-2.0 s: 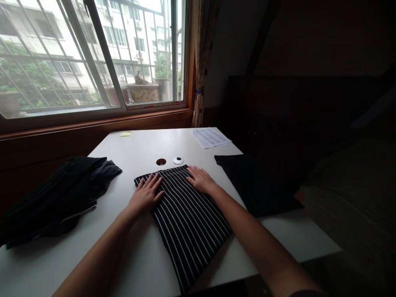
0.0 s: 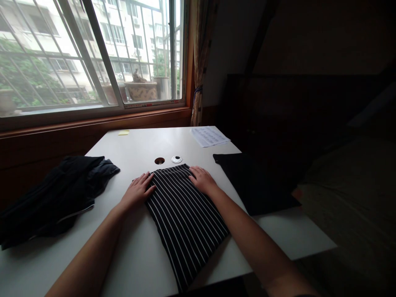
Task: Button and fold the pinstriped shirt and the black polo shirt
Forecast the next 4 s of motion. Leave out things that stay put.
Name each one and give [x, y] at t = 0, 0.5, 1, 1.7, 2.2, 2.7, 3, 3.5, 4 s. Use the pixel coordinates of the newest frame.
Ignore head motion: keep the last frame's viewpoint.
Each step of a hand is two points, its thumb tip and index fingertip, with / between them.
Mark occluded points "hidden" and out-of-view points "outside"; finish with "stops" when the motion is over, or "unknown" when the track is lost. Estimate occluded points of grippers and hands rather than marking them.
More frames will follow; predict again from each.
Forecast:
black pinstriped shirt: [184, 214] [184, 214] [184, 214] [183, 214] [186, 213] [191, 212] [211, 203] [258, 170] [257, 180]
right hand: [190, 176]/[189, 168] [190, 176]/[189, 168] [191, 176]/[190, 168] [191, 176]/[190, 169] [212, 200]/[214, 190] [226, 205]/[221, 196] [248, 189]/[248, 180] unknown

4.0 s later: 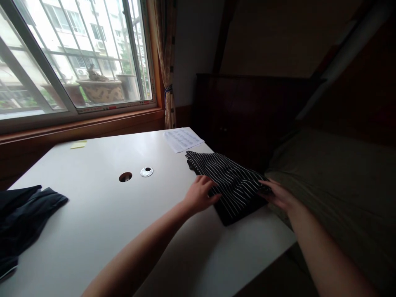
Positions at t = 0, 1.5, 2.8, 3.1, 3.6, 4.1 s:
left hand: [220, 197]/[218, 187] [230, 234]/[224, 236] [137, 228]/[143, 217] stops
right hand: [257, 183]/[261, 179] [266, 196]/[267, 190] [203, 189]/[203, 172] [187, 170]/[190, 160] [190, 167]/[189, 159] [219, 159]/[223, 157]

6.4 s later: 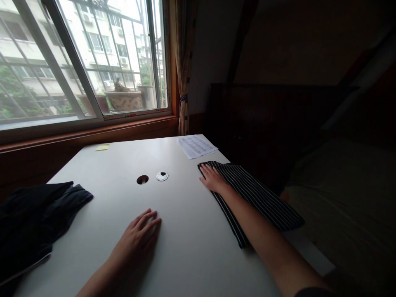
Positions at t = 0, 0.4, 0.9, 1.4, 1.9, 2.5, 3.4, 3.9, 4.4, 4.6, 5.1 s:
black pinstriped shirt: [250, 197] [250, 197] [248, 196] [242, 194] [239, 193] stops
right hand: [200, 177]/[200, 167] [206, 174]/[206, 170] [205, 172]/[204, 172] [198, 177]/[200, 168] [200, 182]/[197, 175] [197, 196]/[196, 186] [222, 217]/[216, 199] [252, 200]/[250, 189] [235, 196]/[235, 184] [221, 190]/[219, 180] [220, 168]/[224, 164]

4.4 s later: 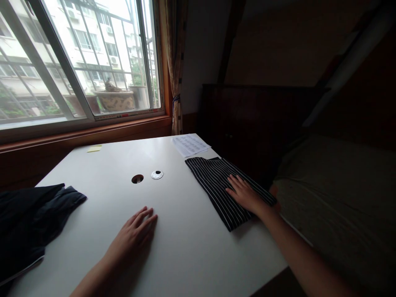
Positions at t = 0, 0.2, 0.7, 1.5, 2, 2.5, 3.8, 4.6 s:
black polo shirt: [19, 222] [19, 222] [19, 222] [19, 222] [19, 222] [19, 222] outside [20, 242]
left hand: [150, 231]/[158, 217] [150, 230]/[158, 217] [150, 230]/[158, 216] [150, 231]/[158, 217] [150, 231]/[158, 217] [150, 231]/[158, 218] [4, 232]/outside [120, 218]/[128, 211]
right hand: [227, 190]/[227, 179] [214, 185]/[212, 176] [213, 165]/[216, 161] [193, 175]/[194, 166] [210, 204]/[207, 188] [219, 240]/[215, 215] [178, 202]/[172, 197] [178, 202]/[172, 199]

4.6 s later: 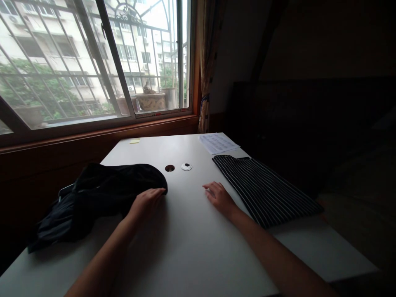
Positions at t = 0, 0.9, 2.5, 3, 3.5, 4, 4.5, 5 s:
black polo shirt: [105, 194] [166, 202] [184, 201] [188, 203] [197, 233] [197, 232] [200, 225] [211, 225]
left hand: [161, 195]/[166, 191] [197, 245]/[208, 226] [128, 175]/[130, 177] [143, 186]/[141, 187] [145, 187]/[144, 186] [147, 187]/[148, 185] [143, 185]/[145, 182] [159, 195]/[157, 198]
right hand: [208, 192]/[202, 188] [208, 197]/[203, 194] [243, 178]/[238, 176] [219, 188]/[216, 184] [215, 211]/[209, 212] [205, 198]/[204, 190] [226, 180]/[226, 183] [248, 172]/[250, 172]

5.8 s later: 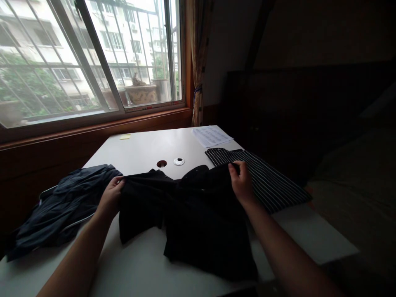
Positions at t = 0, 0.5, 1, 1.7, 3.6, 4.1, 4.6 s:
black polo shirt: [195, 213] [183, 208] [187, 210] [178, 196] [179, 241] [179, 239] [176, 245]
left hand: [127, 178]/[127, 179] [115, 178]/[113, 169] [173, 228]/[178, 210] [135, 187]/[135, 188] [116, 245]/[123, 228] [115, 220]/[121, 219] [105, 222]/[106, 218]
right hand: [231, 166]/[232, 164] [217, 175]/[216, 169] [203, 196]/[205, 201] [214, 175]/[212, 181] [226, 194]/[221, 186] [224, 177]/[220, 174] [234, 186]/[229, 181]

